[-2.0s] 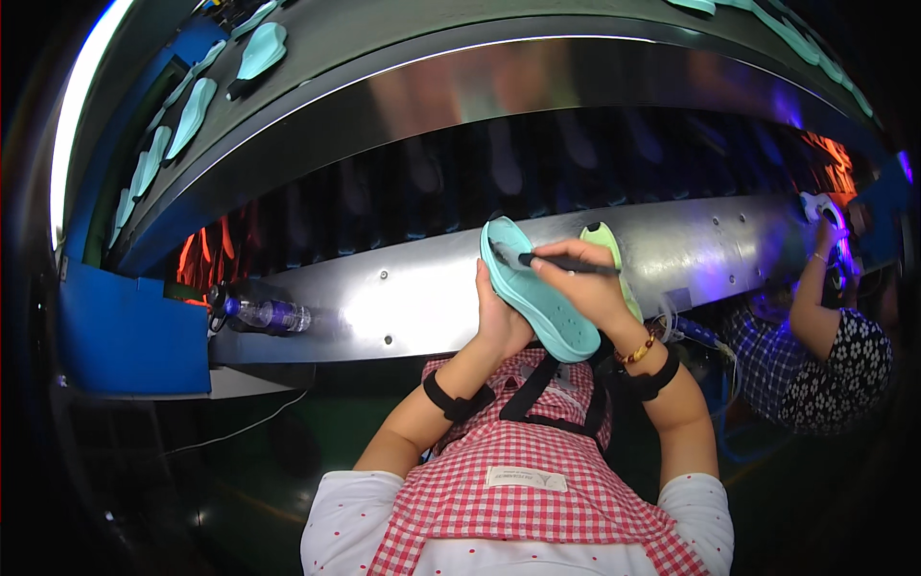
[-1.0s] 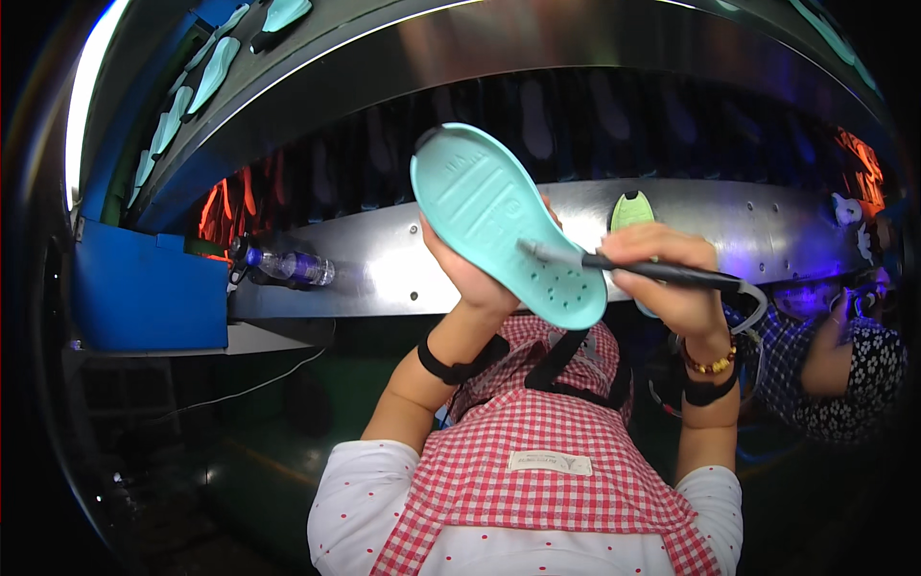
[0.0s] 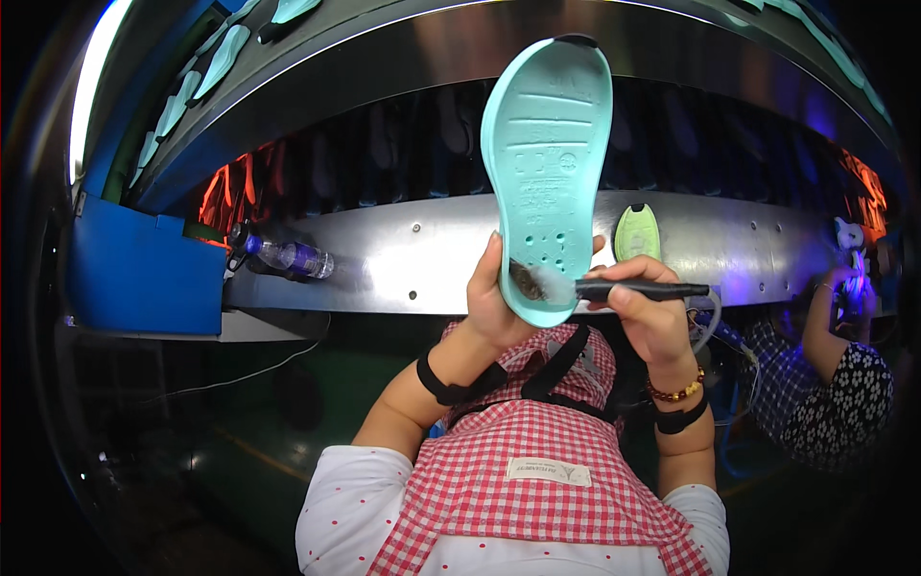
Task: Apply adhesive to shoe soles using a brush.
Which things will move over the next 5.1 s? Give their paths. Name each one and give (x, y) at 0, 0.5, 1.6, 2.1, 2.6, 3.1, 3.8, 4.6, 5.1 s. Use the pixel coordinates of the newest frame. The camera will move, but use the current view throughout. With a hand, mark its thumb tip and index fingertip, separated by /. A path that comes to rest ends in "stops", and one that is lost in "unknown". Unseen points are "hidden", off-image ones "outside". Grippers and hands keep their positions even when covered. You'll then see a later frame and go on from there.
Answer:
black-handled glue brush: (607, 289) (631, 348) (607, 312) (581, 298) (608, 312) (600, 355) (586, 326) (599, 340) (609, 374)
turquoise shoe sole: (547, 180) (601, 252) (516, 274) (509, 246) (491, 232) (478, 219) (530, 207) (539, 187) (586, 277)
left hand: (470, 223)/(536, 195) (533, 241)/(576, 254) (451, 223)/(542, 217) (436, 208)/(524, 181) (411, 206)/(504, 172) (392, 203)/(492, 164) (447, 238)/(530, 205) (458, 216)/(515, 187) (542, 240)/(582, 244)
right hand: (611, 300)/(603, 277) (616, 374)/(604, 359) (591, 316)/(590, 294) (568, 313)/(564, 289) (580, 326)/(574, 301) (592, 362)/(583, 339) (596, 335)/(588, 315) (593, 342)/(584, 321) (594, 380)/(585, 366)

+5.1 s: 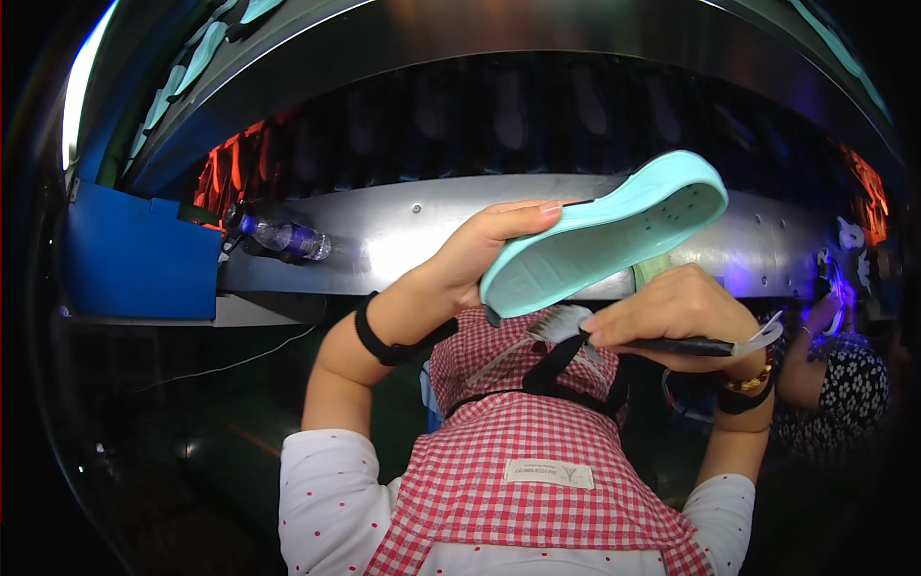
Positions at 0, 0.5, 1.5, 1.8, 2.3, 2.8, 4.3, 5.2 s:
black-handled glue brush: (633, 338) (650, 326) (660, 223) (609, 296) (592, 285) (617, 211) (642, 207) (638, 205)
turquoise shoe sole: (604, 238) (579, 259) (562, 232) (552, 212) (555, 217) (553, 219) (567, 199) (566, 201)
left hand: (560, 197)/(599, 205) (555, 228)/(579, 234) (537, 220)/(558, 208) (506, 195)/(552, 197) (508, 197)/(555, 201) (522, 200)/(561, 206) (532, 182)/(570, 190) (538, 188)/(574, 192)
right hand: (617, 347)/(607, 331) (648, 328)/(629, 322) (641, 212)/(635, 211) (614, 315)/(603, 294) (600, 325)/(591, 304) (620, 245)/(613, 225) (651, 227)/(637, 202) (637, 223)/(626, 198)

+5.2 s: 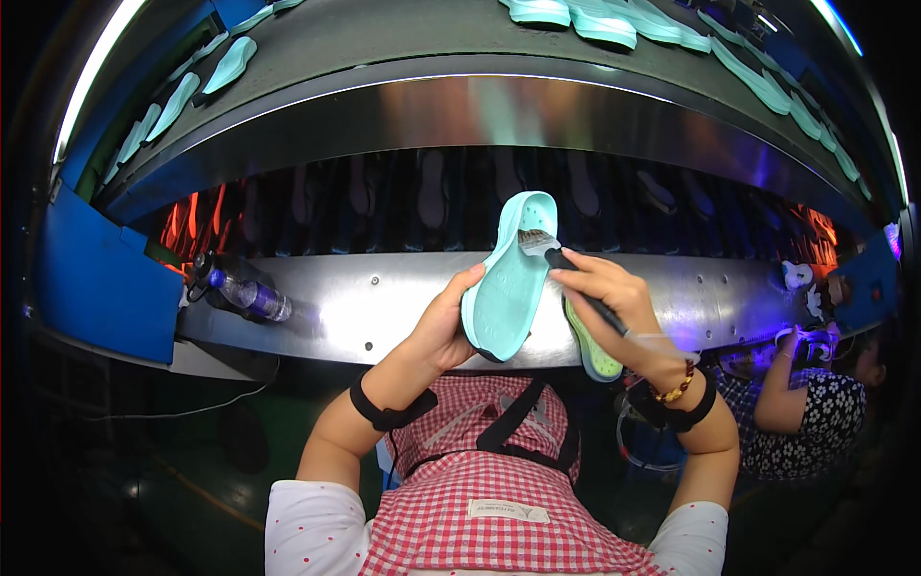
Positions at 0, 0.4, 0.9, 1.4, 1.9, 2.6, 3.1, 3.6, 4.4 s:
black-handled glue brush: (576, 278) (563, 297) (541, 334) (573, 265) (552, 293) (542, 326) (575, 291) (552, 318) (684, 286)
turquoise shoe sole: (509, 276) (512, 289) (500, 275) (504, 276) (503, 283) (486, 262) (498, 266) (490, 254) (484, 267)
left hand: (483, 265)/(517, 267) (492, 277)/(517, 282) (480, 269)/(506, 272) (467, 271)/(508, 271) (477, 272)/(508, 275) (461, 258)/(483, 257) (464, 263)/(501, 262) (453, 254)/(489, 249) (422, 263)/(466, 257)
right hand: (575, 295)/(564, 272) (562, 312)/(553, 294) (545, 343)/(535, 329) (575, 285)/(566, 266) (552, 311)/(545, 295) (546, 332)/(534, 323) (585, 296)/(573, 285) (564, 310)/(549, 305) (712, 306)/(694, 290)

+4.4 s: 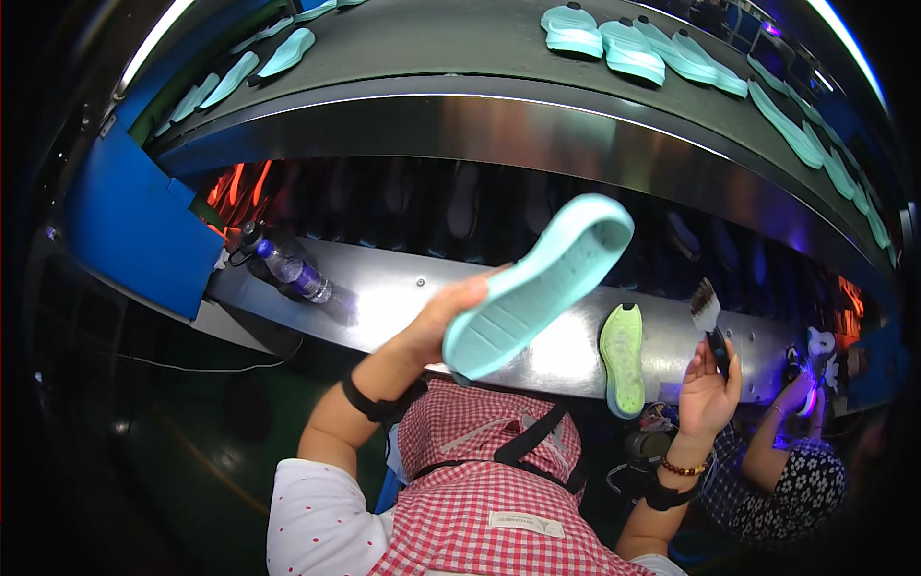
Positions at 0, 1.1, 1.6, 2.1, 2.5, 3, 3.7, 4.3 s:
black-handled glue brush: (714, 334) (665, 361) (673, 349) (605, 328) (557, 331) (580, 371) (617, 393) (606, 389)
turquoise shoe sole: (573, 32) (549, 16) (513, 106) (544, 341) (538, 333) (537, 345) (493, 313) (505, 287)
left hand: (481, 275)/(519, 275) (526, 55)/(515, 24) (437, 176)/(466, 158) (487, 295)/(566, 307) (488, 295)/(542, 289) (485, 296)/(558, 296) (402, 291)/(506, 262) (410, 280)/(512, 243)
right hand: (736, 357)/(722, 339) (666, 366)/(667, 347) (677, 355)/(677, 340) (604, 329)/(600, 315) (550, 338)/(550, 320) (568, 372)/(563, 353) (588, 415)/(587, 395) (605, 397)/(600, 377)

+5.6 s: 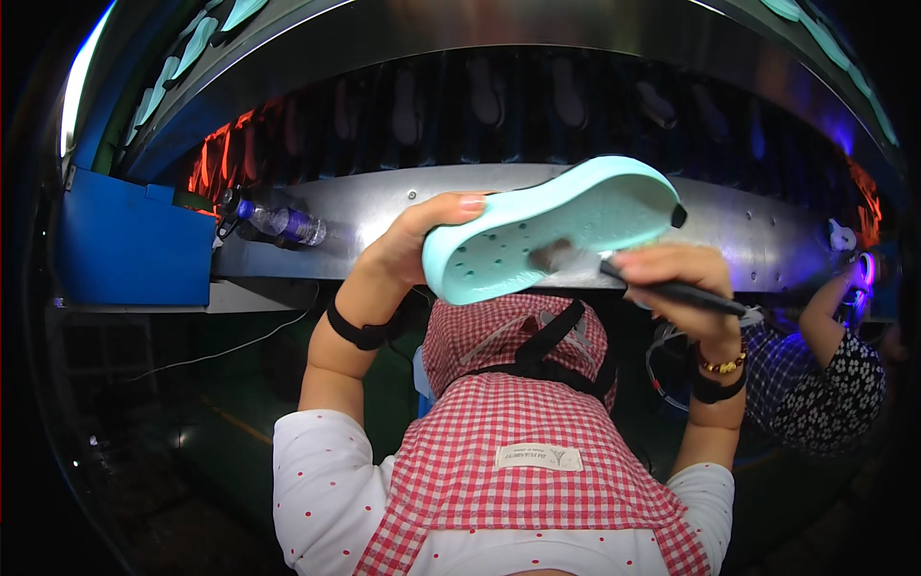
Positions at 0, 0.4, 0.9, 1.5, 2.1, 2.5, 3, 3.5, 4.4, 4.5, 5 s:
black-handled glue brush: (640, 278) (622, 272) (627, 306) (639, 296) (628, 251) (624, 238) (625, 242) (635, 260) (641, 277) (648, 286) (656, 334)
turquoise shoe sole: (554, 230) (530, 233) (510, 226) (498, 198) (560, 155) (554, 149) (547, 153) (566, 159) (586, 139) (592, 141) (616, 257)
left hand: (473, 198)/(524, 216) (461, 177)/(547, 172) (432, 183)/(523, 167) (413, 166)/(511, 134) (513, 202)/(579, 183) (514, 179)/(571, 168) (515, 178)/(563, 170) (527, 182)/(578, 176) (512, 164)/(570, 146) (505, 161)/(568, 144) (592, 221)/(614, 231)
right hand: (634, 297)/(630, 278) (612, 287)/(609, 263) (599, 314)/(595, 293) (620, 318)/(615, 289) (649, 260)/(638, 237) (623, 252)/(640, 203) (623, 250)/(629, 214) (632, 265)/(633, 239) (637, 283)/(634, 260) (630, 303)/(623, 282) (636, 346)/(626, 330)

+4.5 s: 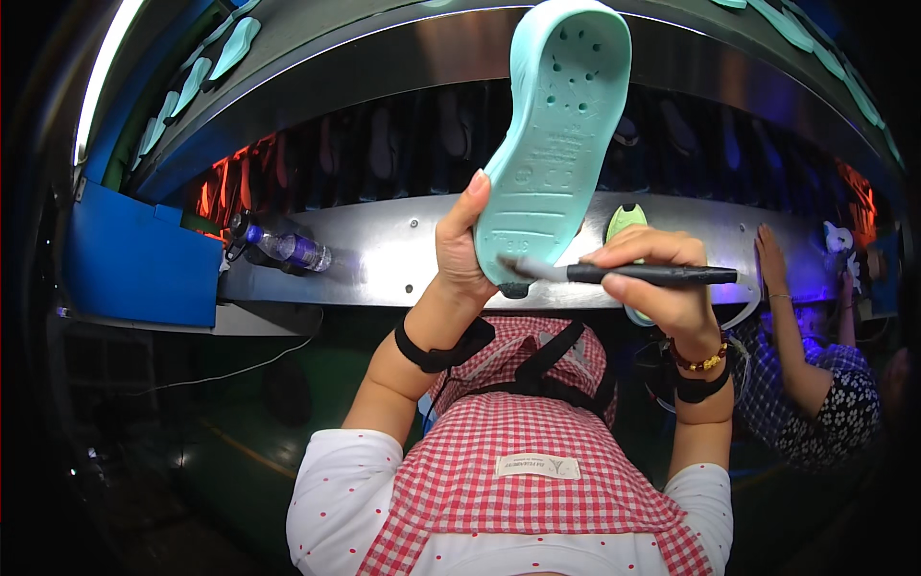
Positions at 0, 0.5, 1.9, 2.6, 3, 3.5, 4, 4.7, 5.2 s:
black-handled glue brush: (619, 274) (635, 324) (629, 235) (576, 255) (664, 266) (670, 255) (654, 258) stops
turquoise shoe sole: (554, 144) (588, 251) (557, 218) (539, 222) (440, 103) (259, 17) stops
turquoise shoe sole: outside outside outside outside outside outside outside outside (791, 19)
left hand: (473, 168)/(535, 151) (558, 217)/(587, 229) (516, 209)/(553, 213) (523, 220)/(542, 216) (366, 125)/(425, 104) outside outside outside outside
right hand: (604, 293)/(593, 272) (616, 339)/(602, 321) (620, 234)/(616, 219) (565, 268)/(572, 237) (725, 277)/(683, 262) (708, 266)/(684, 247) (684, 269)/(663, 252) (677, 267)/(660, 250) (655, 263)/(656, 249)

